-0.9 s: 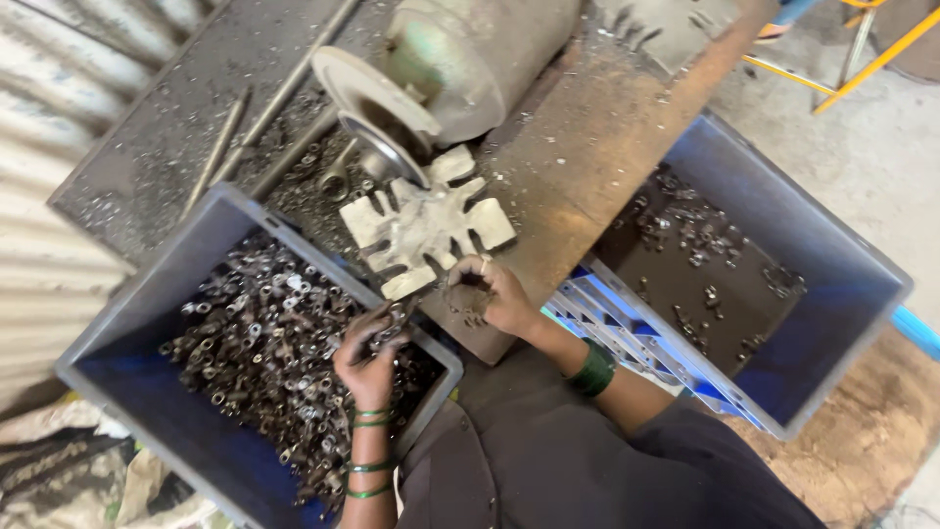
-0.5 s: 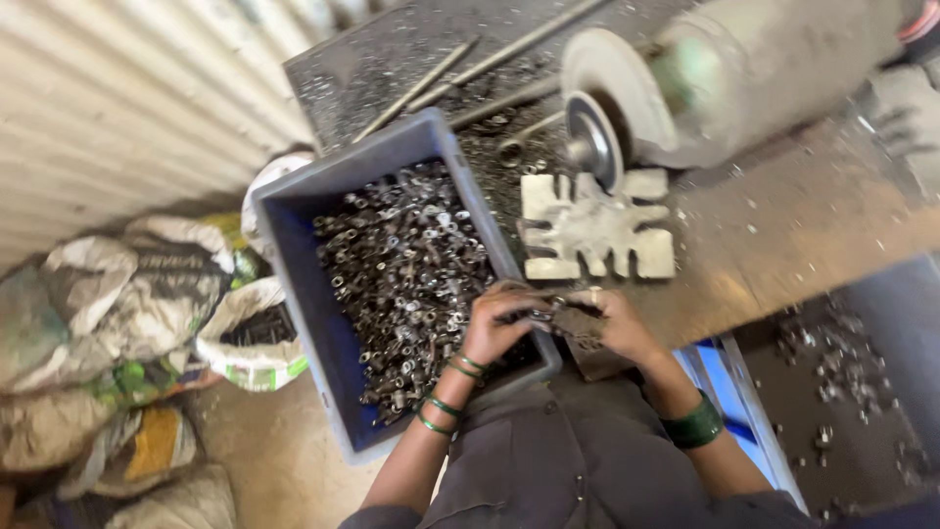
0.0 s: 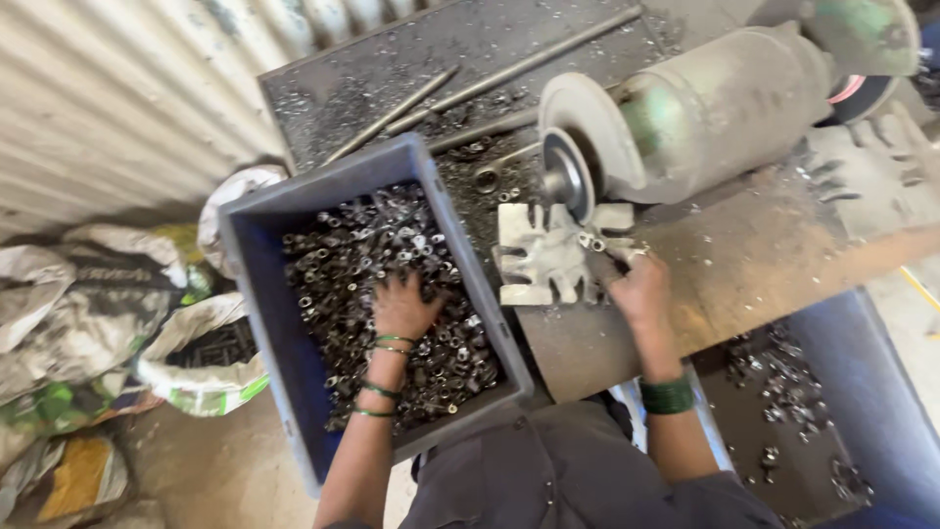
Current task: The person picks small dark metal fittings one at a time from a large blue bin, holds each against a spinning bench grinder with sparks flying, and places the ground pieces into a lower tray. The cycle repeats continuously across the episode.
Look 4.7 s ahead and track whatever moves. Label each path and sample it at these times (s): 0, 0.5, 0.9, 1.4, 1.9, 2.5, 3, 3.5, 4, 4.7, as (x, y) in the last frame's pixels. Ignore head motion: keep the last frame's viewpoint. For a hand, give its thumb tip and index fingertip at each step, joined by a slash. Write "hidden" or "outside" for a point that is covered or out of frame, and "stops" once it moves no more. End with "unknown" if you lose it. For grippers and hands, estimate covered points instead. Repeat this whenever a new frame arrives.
small dark metal fitting: (590, 242) (588, 231) (591, 230) (588, 230) (635, 275) hidden hidden hidden hidden hidden
small dark metal fitting: hidden hidden hidden hidden (388, 265) (420, 287) (477, 313) (471, 334) (482, 327) (600, 262)
left hand: (439, 294)/(411, 268) (415, 287)/(390, 269) (410, 287)/(398, 271) (402, 278)/(391, 266) (390, 270)/(402, 264) (402, 264)/(436, 281) (466, 315)/(478, 297) (473, 349)/(489, 316) (479, 338)/(492, 312) outside
right hand: (593, 258)/(607, 244) (595, 245)/(609, 235) (596, 239)/(611, 231) (592, 244)/(605, 234) (650, 293)/(652, 285) (557, 335)/(554, 313) (507, 316)/(497, 311) (509, 324)/(497, 318) (502, 331)/(499, 322) (601, 274)/(609, 261)

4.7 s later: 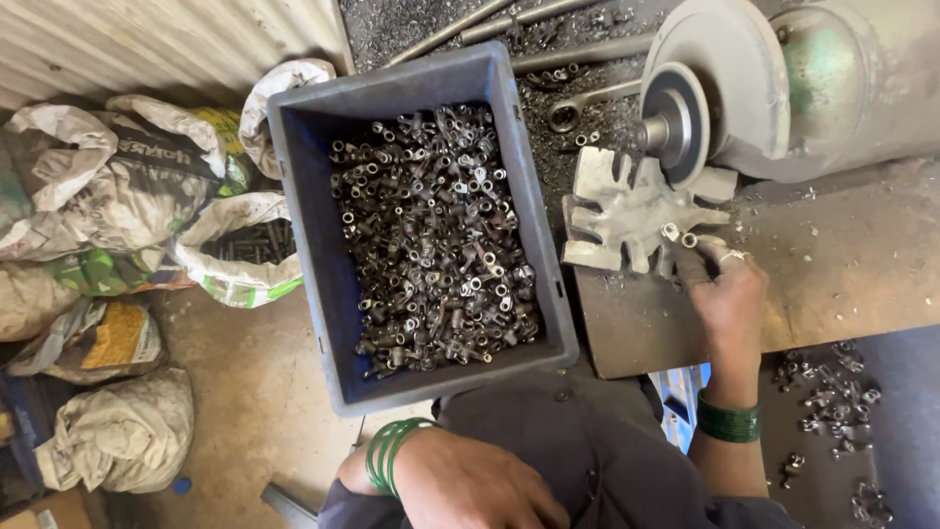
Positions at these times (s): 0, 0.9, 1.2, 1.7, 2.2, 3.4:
small dark metal fitting: (680, 237) (687, 237) (681, 238) (682, 235) (671, 231) (675, 205)
left hand: outside outside (530, 411)/(525, 333) (526, 295)/(503, 210) (505, 288)/(498, 229) (499, 260)/(491, 224)
right hand: (679, 251)/(690, 238) (696, 257)/(703, 243) (688, 255)/(698, 245) (683, 252)/(697, 239) (673, 250)/(687, 237) (684, 223)/(697, 212)

